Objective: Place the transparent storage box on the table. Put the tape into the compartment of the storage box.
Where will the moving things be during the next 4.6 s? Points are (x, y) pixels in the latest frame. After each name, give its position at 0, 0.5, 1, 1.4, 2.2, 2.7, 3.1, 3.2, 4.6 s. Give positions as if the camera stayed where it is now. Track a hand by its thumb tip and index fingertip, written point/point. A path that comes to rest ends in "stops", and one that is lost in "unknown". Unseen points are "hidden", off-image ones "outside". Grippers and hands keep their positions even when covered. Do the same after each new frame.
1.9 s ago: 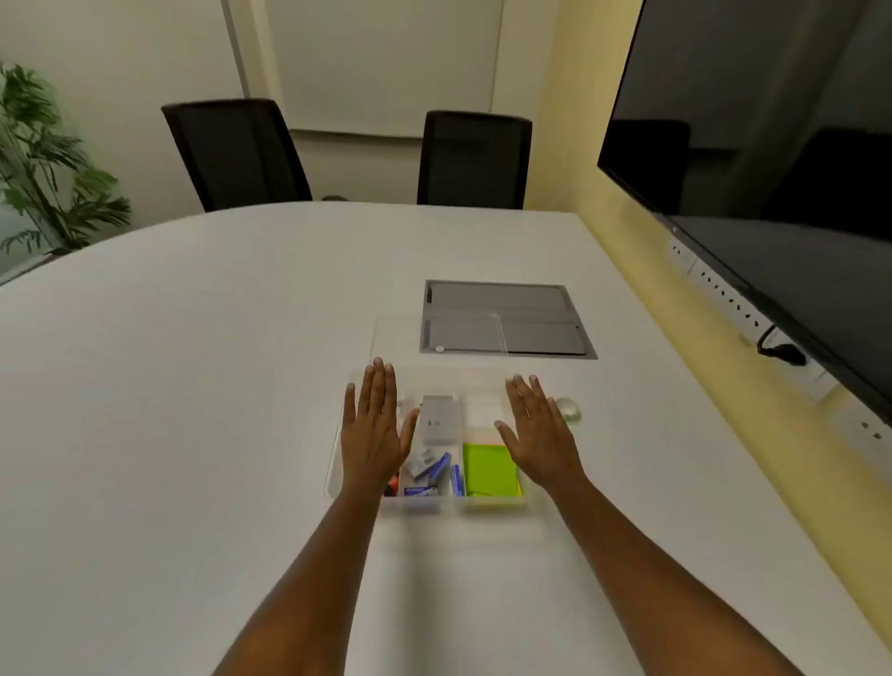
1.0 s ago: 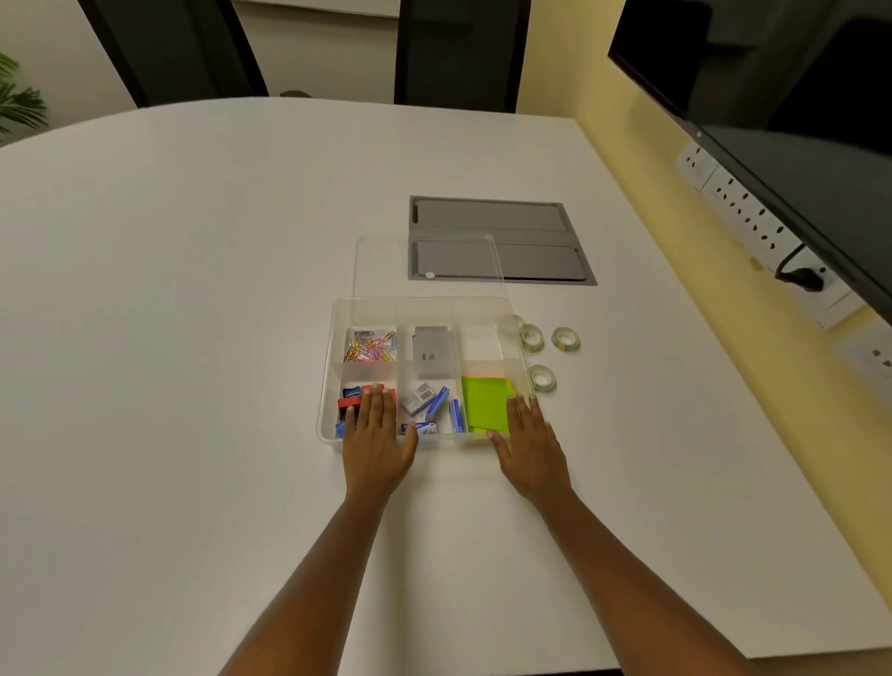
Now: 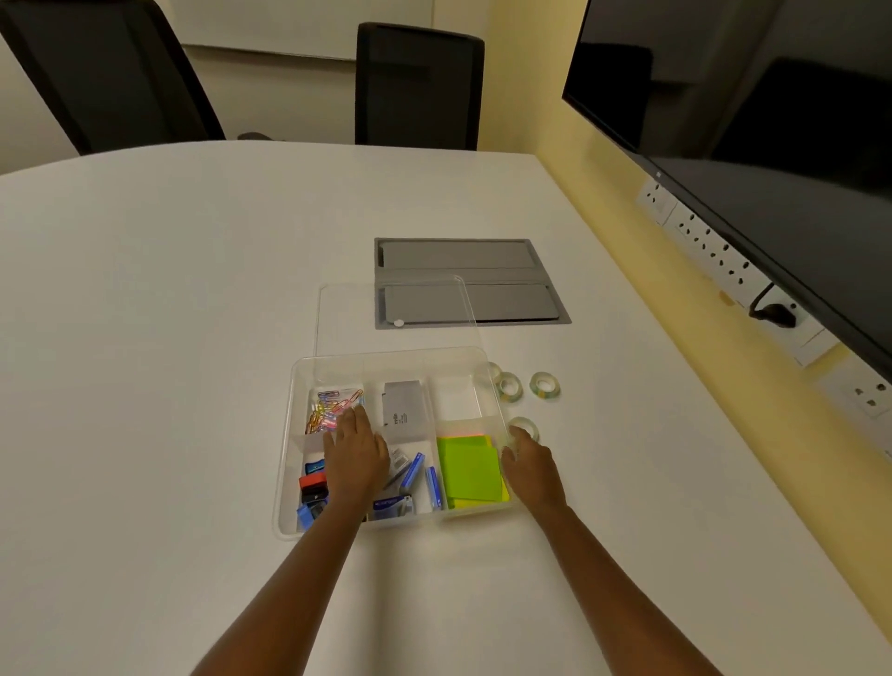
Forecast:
small clear tape roll: (523, 429) (523, 429) (523, 429) (528, 434) (450, 420) stops
small clear tape roll: (509, 387) (509, 387) (509, 387) (509, 387) (509, 387) (514, 401) (463, 393) (450, 414) (449, 416)
small clear tape roll: (545, 385) (545, 385) (545, 385) (545, 385) (545, 385) (545, 385) (545, 385) (545, 385) (474, 403)
left hand: (377, 433)/(361, 408) (380, 420)/(364, 392) (380, 427)/(365, 400) (384, 437)/(366, 408) (392, 450)/(382, 421) (393, 451)/(384, 428) (392, 461)/(386, 439) (393, 459)/(385, 437) (391, 469)/(386, 444)
right hand: (510, 449)/(511, 429) (498, 441)/(499, 425) (536, 444)/(528, 441) (532, 447)/(533, 436) (476, 395)/(460, 395) (511, 406)/(510, 398) (461, 397)/(466, 394) (451, 406)/(455, 400) (476, 405)/(477, 397)

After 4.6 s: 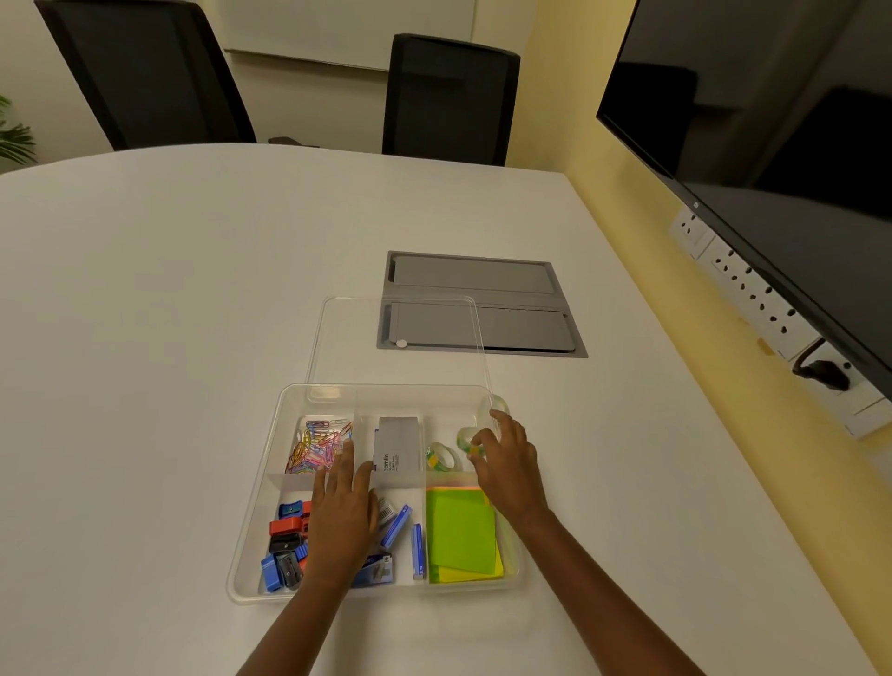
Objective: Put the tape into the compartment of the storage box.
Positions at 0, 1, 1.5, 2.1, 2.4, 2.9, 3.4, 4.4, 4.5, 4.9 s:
small clear tape roll: (471, 442) (466, 449) (466, 449) (466, 449) (461, 455) (458, 444) (456, 434) (460, 422) (460, 422) hidden
small clear tape roll: (495, 407) (500, 408) (444, 394) (436, 417) stops
left hand: (372, 509)/(369, 480) (375, 454)/(354, 418) (372, 453)/(352, 423) (370, 453)/(354, 424) stops
right hand: (472, 446)/(475, 435) (509, 419)/(507, 413) (465, 408)/(453, 394) (493, 423)/(471, 414) (477, 451)/(460, 442) (482, 429)/(461, 418) (483, 441)/(475, 437) (451, 443)/(455, 435) (442, 454)/(447, 439) (469, 437)/(453, 423)

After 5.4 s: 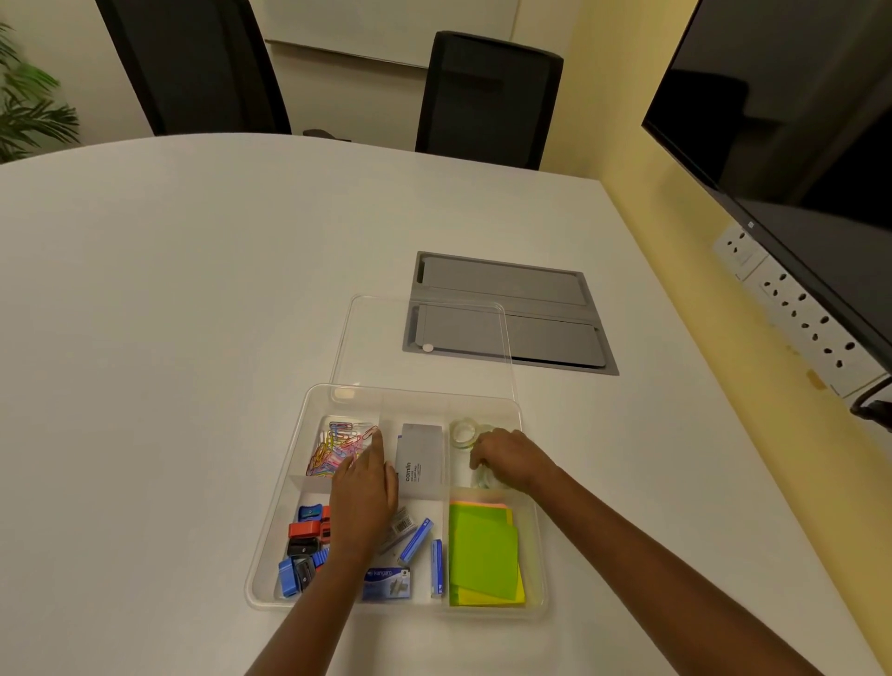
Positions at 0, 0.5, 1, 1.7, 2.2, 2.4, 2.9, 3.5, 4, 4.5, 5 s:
small clear tape roll: (464, 433) (463, 445) (465, 451) stops
right hand: (493, 461)/(472, 454) (479, 447)/(476, 442) (491, 450)/(478, 419) (486, 441)/(476, 425) (471, 444)/(474, 432) (472, 446)/(477, 437) (490, 436)/(475, 430) (497, 443)/(485, 427) (494, 445)/(483, 451) (506, 454)/(490, 446) (499, 451)/(493, 439)

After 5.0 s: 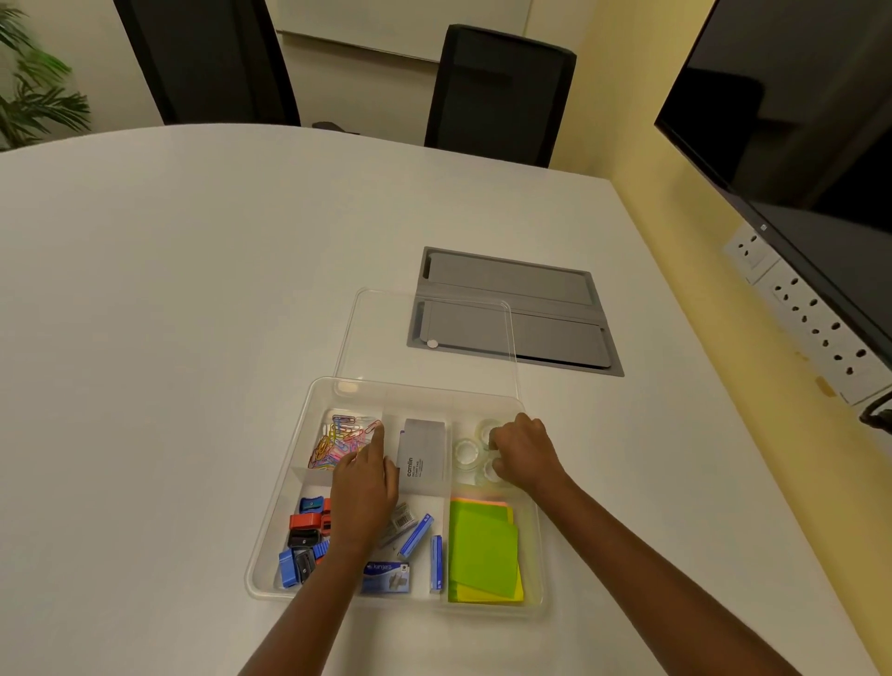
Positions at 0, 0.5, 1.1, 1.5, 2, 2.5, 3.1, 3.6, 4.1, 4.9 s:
small clear tape roll: (467, 453) (467, 453) (467, 453) (469, 449) (482, 458) (468, 451) (484, 438) (482, 435) (483, 435) (494, 428)
left hand: (388, 458)/(377, 423) (388, 457)/(377, 422) (388, 457)/(377, 424) (387, 458)/(377, 423) (388, 458)/(376, 422) (387, 457)/(376, 421) (387, 458)/(377, 424) (388, 457)/(376, 424) (388, 457)/(376, 423) (287, 472)/(282, 447)
right hand: (502, 449)/(496, 437) (484, 445)/(495, 431) (479, 473)/(490, 445) (495, 442)/(501, 409) (486, 434)/(475, 415) (466, 443)/(461, 425) (490, 427)/(479, 414) (495, 437)/(485, 433) (490, 440)/(486, 433) (526, 484)/(527, 467)

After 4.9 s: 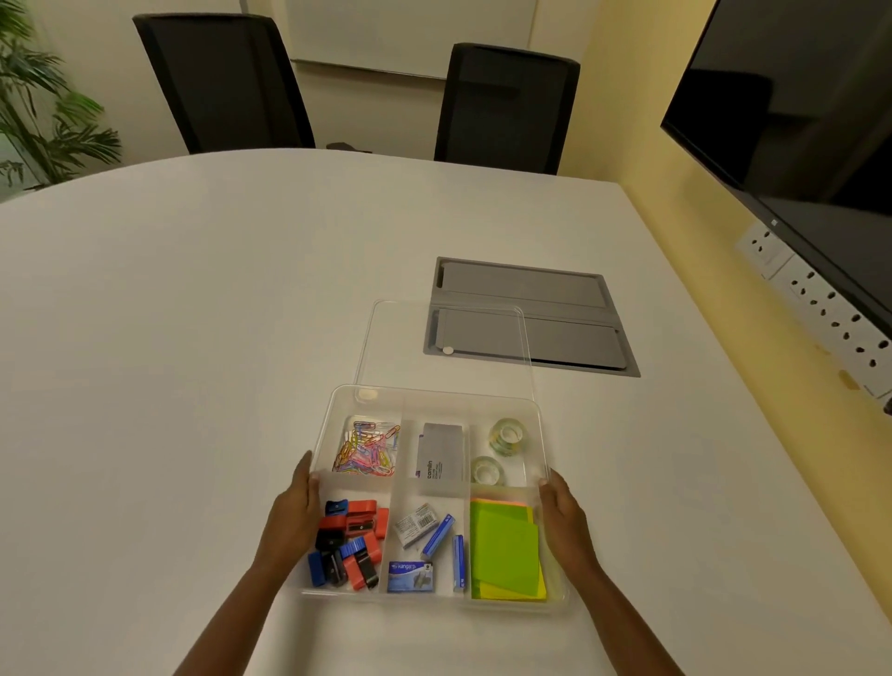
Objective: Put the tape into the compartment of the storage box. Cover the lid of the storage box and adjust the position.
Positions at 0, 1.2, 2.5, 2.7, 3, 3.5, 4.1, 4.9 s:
clear plastic lid: (446, 351) (444, 341) (439, 432) (439, 449) (435, 475) (437, 480) (437, 486) (437, 493)
left hand: (313, 475)/(307, 452) (344, 332)/(358, 365) unknown
right hand: (544, 485)/(545, 468) (532, 385)/(533, 385) unknown

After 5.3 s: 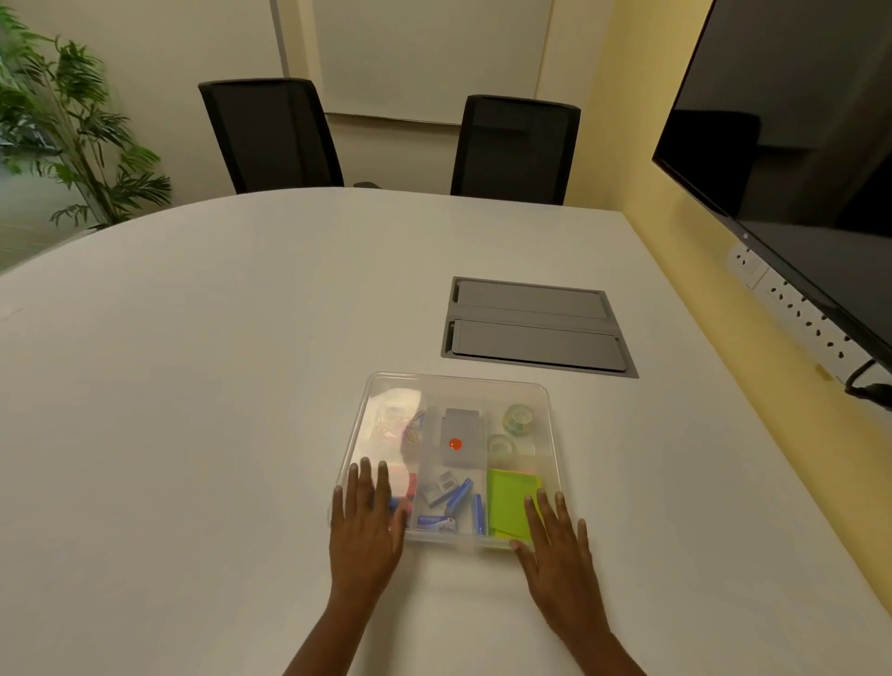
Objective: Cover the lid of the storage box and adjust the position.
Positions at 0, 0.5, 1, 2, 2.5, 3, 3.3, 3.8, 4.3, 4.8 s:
transparent compartment storage box: (453, 464) (453, 464) (453, 464) (453, 464) (453, 462) (455, 462) (456, 462) (464, 415) (466, 407) (466, 407)
clear plastic lid: (453, 452) (455, 451) (456, 455) (456, 456) (455, 453) (456, 453) (456, 452) (465, 406) (467, 398) (466, 397)
left hand: (400, 496)/(379, 456) (403, 443)/(382, 407) (407, 396)/(384, 376) (376, 369)/(385, 385) (361, 418)/(366, 419) (359, 432)/(364, 437) (355, 446)/(362, 450) (372, 397)/(378, 405) (387, 394)/(372, 381) (465, 431)/(453, 401)
right hand: (523, 520)/(529, 509) (503, 442)/(523, 419) (509, 410)/(533, 384) (508, 398)/(532, 386) (530, 455)/(549, 420) (537, 457)/(553, 427) (556, 481)/(557, 472) (556, 430)/(549, 440) (551, 423)/(560, 415) (484, 438)/(496, 412)

